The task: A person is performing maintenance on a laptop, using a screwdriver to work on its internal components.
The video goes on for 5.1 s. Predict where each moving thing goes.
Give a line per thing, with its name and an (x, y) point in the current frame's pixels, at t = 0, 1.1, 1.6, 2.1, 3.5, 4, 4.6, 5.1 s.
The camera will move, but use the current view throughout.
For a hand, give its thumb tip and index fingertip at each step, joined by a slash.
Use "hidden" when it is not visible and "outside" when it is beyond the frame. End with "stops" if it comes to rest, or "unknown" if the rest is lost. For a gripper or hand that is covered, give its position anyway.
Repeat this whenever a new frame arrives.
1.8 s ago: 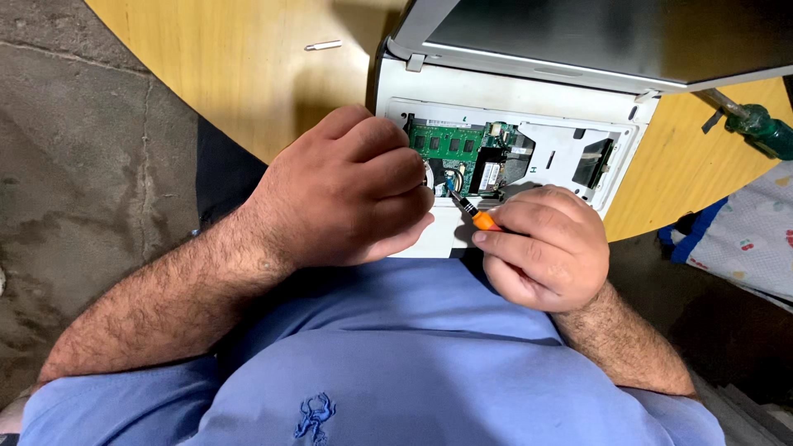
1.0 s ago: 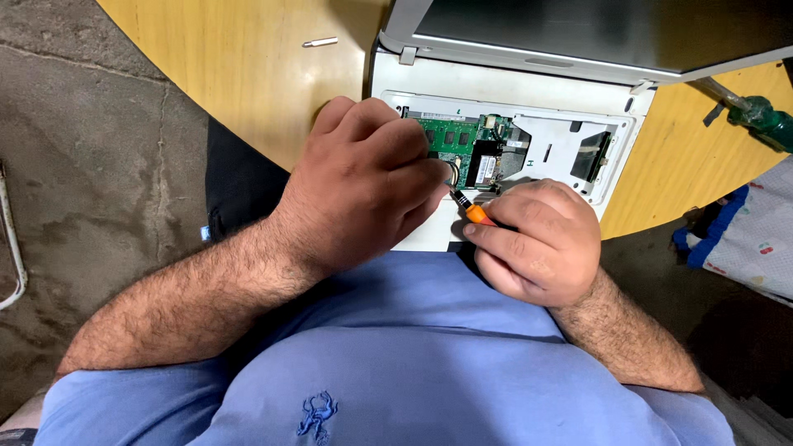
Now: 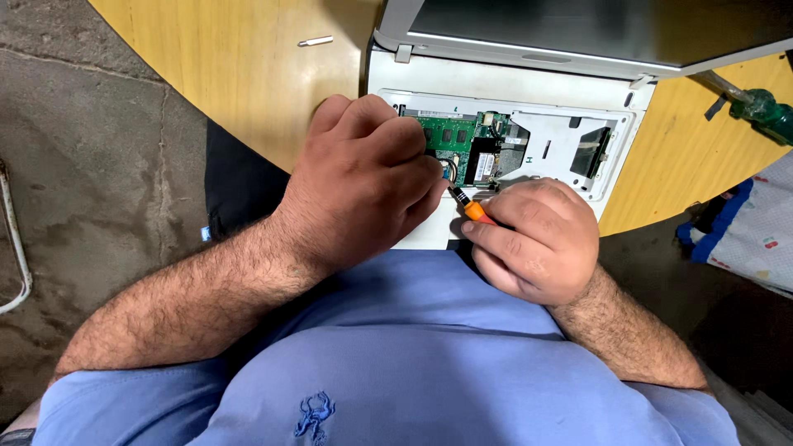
orange and red screwdriver: (477, 214) (530, 227) (537, 223) (530, 218) (547, 229) (544, 226) (548, 227) (550, 233)
left hand: (443, 157)/(408, 187) (447, 184)/(437, 185) (441, 166)/(446, 181) (447, 169)/(449, 185) (438, 171)/(448, 189) (440, 172)/(446, 191) (473, 196)/(471, 195) (439, 205)/(433, 208)
right hand: (470, 230)/(464, 224) (488, 222)/(478, 225) (490, 222)/(486, 231) (480, 220)/(487, 229) (496, 232)/(497, 241) (494, 229)/(494, 235) (495, 233)/(490, 236) (506, 244)/(494, 230)

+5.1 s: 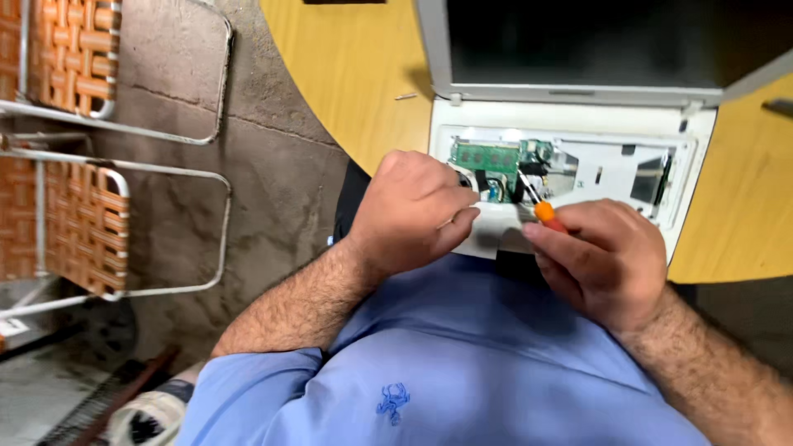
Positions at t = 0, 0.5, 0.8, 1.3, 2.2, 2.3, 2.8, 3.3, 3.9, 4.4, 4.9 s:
white laptop: (560, 146) (562, 144) (583, 138) (582, 121) (602, 117) (601, 116) (609, 113) (606, 109) (605, 113) (592, 108) (588, 110)
orange and red screwdriver: (545, 213) (549, 190) (570, 185) (629, 172) (782, 168) (755, 175) stops
left hand: (473, 200)/(468, 202) (440, 266)/(423, 192) (460, 248)/(434, 193) (464, 224)/(436, 203) (453, 197)/(453, 153) (457, 201)/(461, 169) (462, 192)/(454, 187) (475, 194)/(476, 191) (482, 218)/(486, 201) (490, 201)/(484, 192) (512, 205)/(519, 235)
right hand: (540, 249)/(527, 232) (511, 251)/(552, 201) (536, 235)/(580, 195) (594, 214)/(638, 186) (756, 198)/(757, 179) (746, 206)/(751, 190) (707, 230)/(724, 212) (746, 219)/(773, 195) (732, 220)/(759, 203) (676, 230)/(703, 186) (645, 223)/(590, 258)

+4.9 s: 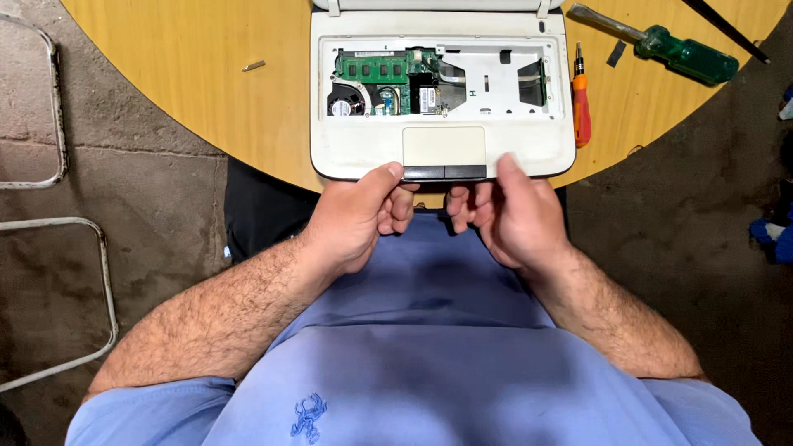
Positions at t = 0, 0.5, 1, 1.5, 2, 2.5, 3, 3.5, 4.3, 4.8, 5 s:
white laptop: (440, 56) (439, 51) (440, 48) (428, 60) (425, 76) stops
orange and red screwdriver: (580, 97) (580, 97) (580, 97) (580, 97) (580, 97) (580, 97) (580, 97) (578, 94) (567, 82) (582, 94) (464, 130)
left hand: (398, 165)/(411, 193) (410, 166)/(424, 189) (318, 154)/(334, 168) (318, 165)/(329, 189) (320, 191)/(302, 189) (333, 184)/(318, 133) (332, 197)/(315, 141) (341, 177)/(322, 134) (370, 187)/(360, 117) (368, 179)/(340, 135) (369, 182)/(347, 133)
right hand: (515, 154)/(479, 199) (489, 157)/(482, 198) (576, 142)/(529, 175) (551, 161)/(535, 189) (523, 189)/(550, 134) (516, 191)/(527, 152) (517, 195)/(532, 150) (572, 128)/(598, 85) (581, 107)/(588, 89) (587, 109)/(607, 90) (487, 141)/(522, 132)

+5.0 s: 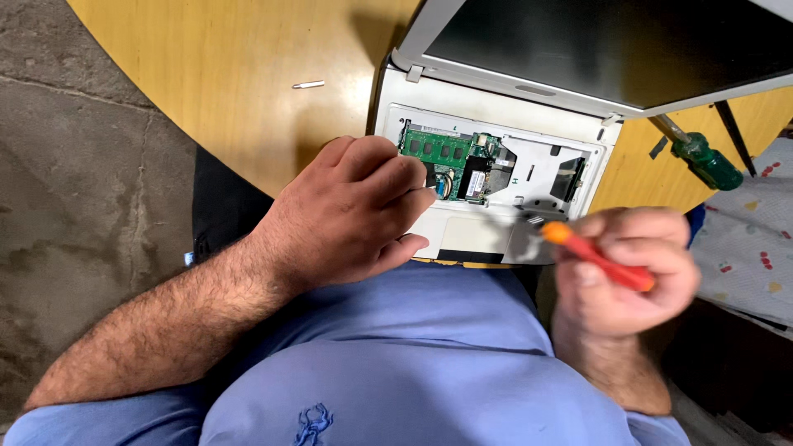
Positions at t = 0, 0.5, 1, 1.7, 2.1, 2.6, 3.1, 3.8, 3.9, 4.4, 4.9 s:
orange and red screwdriver: (582, 248) (484, 216) (479, 218) (487, 216) (482, 218) (491, 218) (501, 222) (494, 221) (493, 222) (509, 223) (521, 225)
left hand: (423, 245)/(419, 195) (414, 243)/(409, 198) (416, 238)/(409, 195) (416, 233)/(427, 196) (422, 227)/(415, 189) (430, 205)/(426, 179) (419, 172)/(416, 186) (421, 176)/(414, 201) (420, 180)/(417, 201) (415, 189)/(406, 210) (414, 195)/(433, 187)
right hand: (586, 251)/(623, 251) (488, 240)/(503, 224) (484, 244)/(499, 228) (489, 244)/(505, 228) (486, 240)/(502, 225) (491, 240)/(507, 224) (498, 237)/(514, 225) (486, 239)/(501, 222) (485, 238)/(500, 222) (493, 238)/(507, 216) (496, 238)/(510, 222)

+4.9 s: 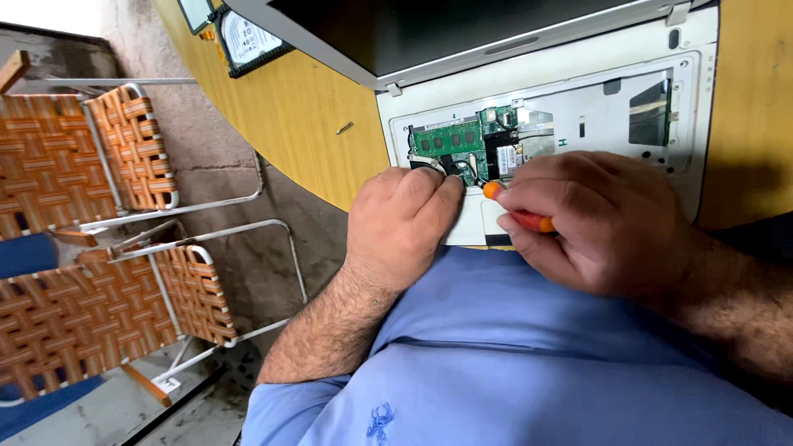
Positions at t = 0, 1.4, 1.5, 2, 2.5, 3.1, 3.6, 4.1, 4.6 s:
left hand: (442, 189)/(455, 178) (459, 180)/(455, 178) (460, 179)/(454, 175) (457, 185)/(459, 180) (461, 184)/(457, 183) (458, 183)/(458, 179) (463, 180)/(461, 178) stops
right hand: (506, 217)/(512, 198) (513, 210)/(518, 190) (514, 208)/(518, 190) (511, 210)/(515, 190) (505, 206)/(505, 196) (513, 220)/(527, 225) (513, 221)/(515, 222) (515, 224)/(515, 223) (519, 227)/(517, 225)

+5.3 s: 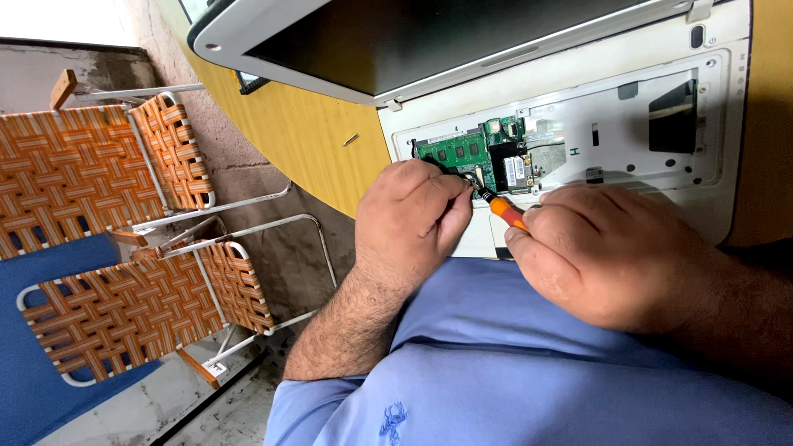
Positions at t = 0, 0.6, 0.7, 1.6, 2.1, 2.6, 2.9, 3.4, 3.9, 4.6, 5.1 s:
orange and red screwdriver: (511, 216) (513, 218) (513, 220) (517, 222) (520, 220) (528, 210) (539, 198) (519, 215) stops
left hand: (465, 184)/(460, 188) (463, 182)/(461, 187) (462, 181)/(456, 186) (464, 195)/(456, 185) (466, 194)/(455, 185) (448, 199)/(430, 198) (448, 206)/(435, 194) (458, 212)/(452, 174) (449, 207)/(444, 187) (428, 197)/(434, 194) (438, 187)/(435, 194)
right hand: (525, 245)/(548, 238) (527, 230)/(532, 241) (522, 235)/(539, 246) (528, 235)/(540, 254) (523, 233)/(535, 240) (537, 219)/(533, 223) (543, 200)/(544, 209) (526, 220)/(525, 229) (527, 229)/(516, 237) (522, 222)/(522, 231) (526, 222)/(525, 234)

